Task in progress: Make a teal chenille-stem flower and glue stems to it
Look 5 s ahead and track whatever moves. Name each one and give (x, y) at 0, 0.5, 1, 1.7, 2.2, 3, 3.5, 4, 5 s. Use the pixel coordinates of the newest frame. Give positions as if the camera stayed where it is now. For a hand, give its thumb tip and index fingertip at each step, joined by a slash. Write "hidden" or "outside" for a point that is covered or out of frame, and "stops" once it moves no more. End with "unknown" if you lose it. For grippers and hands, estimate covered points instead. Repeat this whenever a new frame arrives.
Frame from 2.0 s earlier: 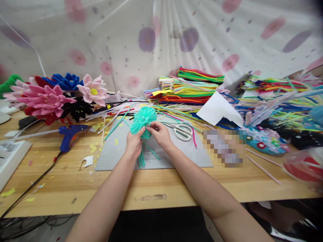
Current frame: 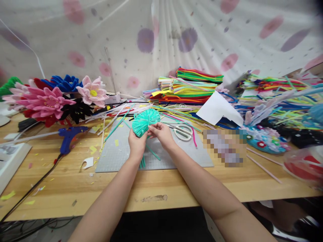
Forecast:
teal chenille-stem flower: (145, 122) (146, 123) (147, 127) (145, 131) (138, 128) (138, 128) (148, 135) (149, 136) (145, 133)
left hand: (149, 131)/(143, 126) (149, 132)/(144, 128) (152, 133)/(147, 128) (150, 131)/(146, 127) (140, 129)/(136, 126) (139, 128)/(135, 125) (148, 133)/(146, 129) (148, 133)/(147, 129) (149, 134)/(145, 132)
right hand: (148, 126)/(151, 128) (148, 128)/(151, 129) (151, 128)/(151, 129) (149, 129)/(147, 127) (180, 129)/(179, 127) (179, 134)/(182, 130) (155, 130)/(153, 129) (151, 131)/(152, 132) (151, 136)/(152, 140)

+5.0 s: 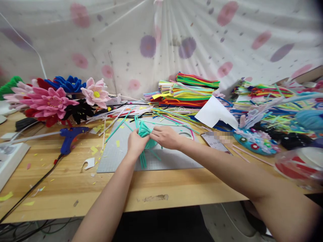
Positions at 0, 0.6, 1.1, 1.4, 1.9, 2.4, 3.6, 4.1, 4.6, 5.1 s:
teal chenille-stem flower: (146, 134) (147, 126) (150, 137) (147, 126) (148, 130) (152, 134) (150, 135) (146, 132) (145, 142) (143, 142)
left hand: (150, 135)/(146, 133) (149, 134)/(147, 130) (152, 136)/(149, 135) (149, 133)/(147, 132) (150, 135)/(149, 134) (152, 132)/(149, 131) (146, 127)/(145, 129) (143, 127)/(137, 125) (147, 131)/(142, 128) (149, 132)/(148, 128)
right hand: (153, 137)/(154, 141) (152, 133)/(152, 136) (155, 136)/(156, 137) (153, 131)/(153, 136) (154, 134)/(154, 137) (155, 131)/(156, 128) (154, 131)/(155, 132) (170, 128)/(169, 126) (166, 128)/(163, 124) (152, 119)/(152, 123)

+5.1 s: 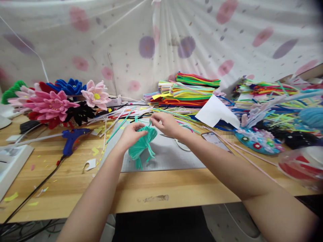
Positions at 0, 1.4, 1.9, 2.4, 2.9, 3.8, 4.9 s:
teal chenille-stem flower: (143, 143) (143, 151) (144, 148) (147, 149) (150, 149) (153, 147) (151, 144)
white-handled scissors: (181, 145) (180, 139) (185, 137) (165, 133) (166, 133) (167, 133) (163, 129)
left hand: (149, 132)/(148, 129) (150, 137)/(148, 137) (149, 136)/(146, 134) (153, 136)/(151, 134) (156, 136)/(154, 132) (162, 136)/(162, 132) (158, 133)/(158, 128)
right hand: (151, 119)/(152, 124) (183, 141)/(182, 136) (188, 142)/(186, 137) (166, 138)/(166, 129) (168, 137)/(168, 128) (168, 138)/(168, 132) (163, 135)/(164, 130)

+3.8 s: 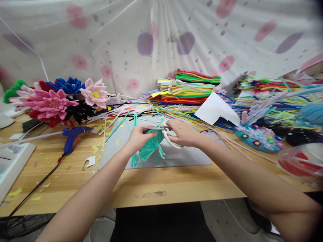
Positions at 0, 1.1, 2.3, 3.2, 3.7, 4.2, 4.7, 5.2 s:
teal chenille-stem flower: (150, 144) (149, 141) (155, 142) (155, 143) (158, 144) (159, 144) (159, 148) (159, 148)
white-handled scissors: (165, 130) (161, 127) (182, 142) stops
left hand: (159, 134)/(160, 129) (156, 130)/(155, 125) (151, 127)/(152, 126) (147, 136)/(147, 136) (151, 137)/(148, 139) (150, 139)/(149, 140) stops
right hand: (166, 136)/(166, 129) (161, 132)/(162, 127) (161, 129)/(160, 120) (152, 137)/(150, 135) (153, 139)/(150, 136) (153, 140)/(151, 138) (152, 140)/(150, 141) (152, 140)/(149, 141)

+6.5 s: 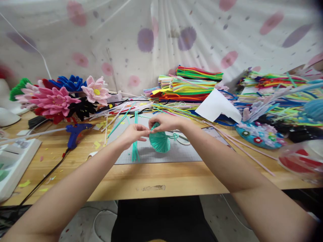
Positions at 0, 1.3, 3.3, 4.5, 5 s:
teal chenille-stem flower: (159, 138) (160, 141) (155, 124) (157, 124) (158, 125)
left hand: (154, 131)/(150, 133) (150, 132)/(150, 133) (150, 114)/(152, 119) (158, 123)/(154, 121) (157, 124)/(154, 121)

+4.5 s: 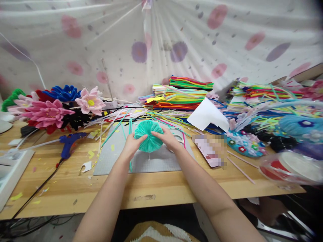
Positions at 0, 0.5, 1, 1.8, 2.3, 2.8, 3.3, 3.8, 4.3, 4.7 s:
teal chenille-stem flower: (149, 136) (150, 137) (147, 137) (151, 142) (148, 143) (146, 136) (144, 135) (142, 132) (144, 137) (145, 139)
left hand: (149, 135)/(146, 132) (149, 136)/(146, 133) (146, 135)/(145, 132) (149, 127)/(146, 130) (147, 127)/(143, 130) (145, 128)/(142, 125) (145, 135)/(142, 129) (141, 132)/(137, 128) (139, 130)/(136, 135) (140, 131)/(138, 133)
right hand: (152, 132)/(150, 129) (151, 130)/(150, 127) (151, 121)/(154, 124) (149, 124)/(150, 127) (148, 125)/(149, 126) (147, 123)/(148, 125) (144, 128)/(143, 127) (145, 132)/(146, 135) (144, 129)/(146, 133) (146, 130)/(143, 130)

